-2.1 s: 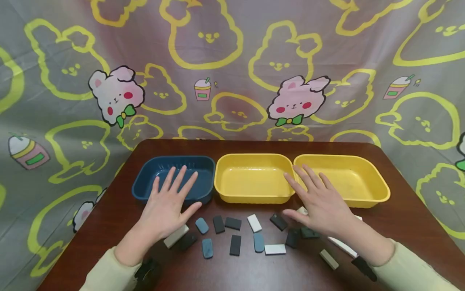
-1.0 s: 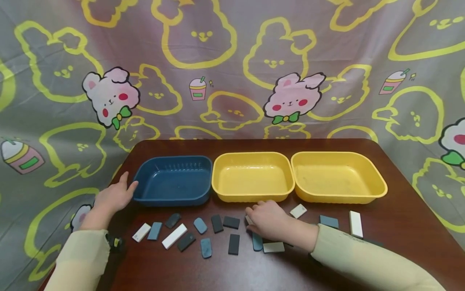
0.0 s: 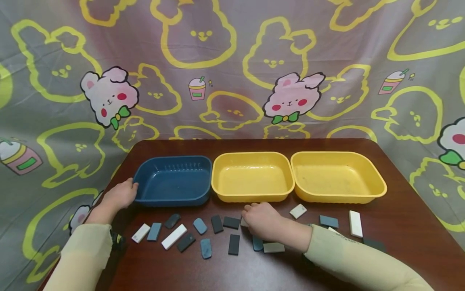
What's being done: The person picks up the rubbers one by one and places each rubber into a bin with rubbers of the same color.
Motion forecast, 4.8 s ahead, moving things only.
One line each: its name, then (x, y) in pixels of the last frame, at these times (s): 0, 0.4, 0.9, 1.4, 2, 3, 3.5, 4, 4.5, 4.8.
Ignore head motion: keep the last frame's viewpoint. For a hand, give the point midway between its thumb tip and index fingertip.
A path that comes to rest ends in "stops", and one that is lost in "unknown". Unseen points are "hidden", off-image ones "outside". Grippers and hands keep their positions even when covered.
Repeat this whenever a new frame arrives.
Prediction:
small white rubber: (244, 221) (244, 223) (244, 220) (221, 191) (195, 170) (194, 176) (197, 176) (200, 176) stops
right hand: (247, 223) (247, 223) (245, 220) (220, 194) (195, 172) (195, 175) (195, 175) (196, 168) (202, 165) (200, 179)

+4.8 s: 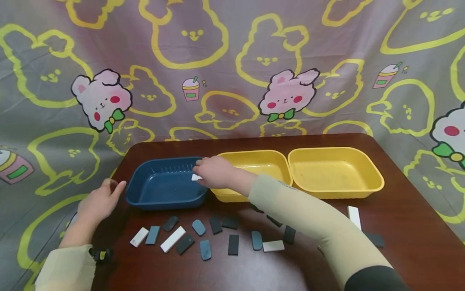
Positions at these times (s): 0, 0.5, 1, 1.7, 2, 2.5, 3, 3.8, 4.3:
small white rubber with a mark: (139, 237) (139, 237) (140, 236) (136, 232) (124, 219) (144, 186) (179, 182) (194, 187) (196, 187)
left hand: (118, 186) (131, 221) (139, 239) (134, 237) (123, 223) (143, 191) (178, 184) (193, 188) (195, 189)
right hand: (197, 180) (192, 207) (193, 202) (194, 199) (195, 199) (195, 200) (195, 202) (208, 192) (208, 194)

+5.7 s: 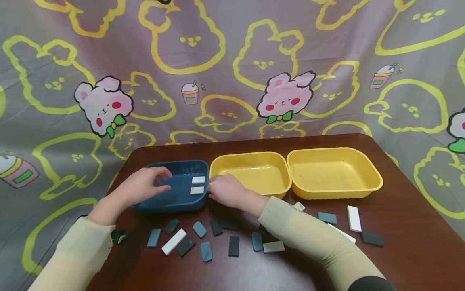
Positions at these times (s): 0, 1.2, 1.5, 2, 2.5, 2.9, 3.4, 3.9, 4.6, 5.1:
long white rubber: (174, 242) (174, 242) (176, 240) (176, 240) (175, 240) (174, 240) (166, 228) (169, 193) (188, 193) (192, 199)
left hand: (170, 186) (180, 246) (181, 249) (181, 252) (176, 245) (175, 245) (168, 230) (169, 196) (188, 195) (193, 199)

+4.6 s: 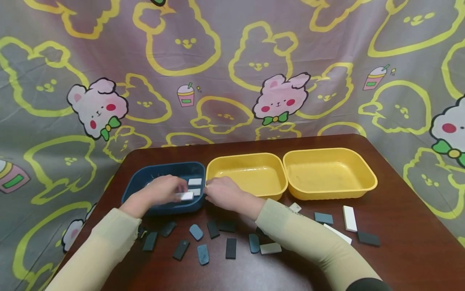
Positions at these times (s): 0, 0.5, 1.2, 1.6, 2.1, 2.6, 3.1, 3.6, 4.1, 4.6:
left hand: (184, 197) (189, 201) (190, 203) (190, 203) (178, 193) (153, 215) (150, 238) (153, 242) (154, 242) (147, 243)

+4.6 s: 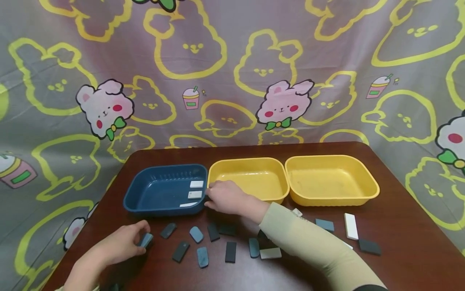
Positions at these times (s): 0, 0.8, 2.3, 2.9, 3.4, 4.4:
blue rectangular rubber: (145, 241) (179, 187) (227, 177) (224, 181) stops
left hand: (148, 243) (181, 190) (225, 175) (223, 175) (217, 183) (168, 229)
right hand: (206, 203) (240, 197) (278, 203) stops

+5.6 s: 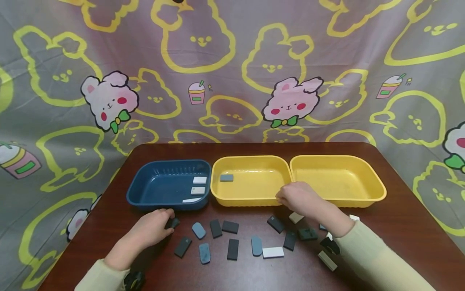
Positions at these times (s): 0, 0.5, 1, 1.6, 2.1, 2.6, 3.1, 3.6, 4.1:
dark grey rubber: (172, 223) (179, 217) (207, 191) (265, 172) (304, 169) (305, 174) hidden hidden hidden
left hand: (172, 228) (181, 220) (211, 195) (265, 174) (301, 170) (304, 174) stops
right hand: (284, 201) (281, 192) (340, 169) (375, 174) (376, 178) stops

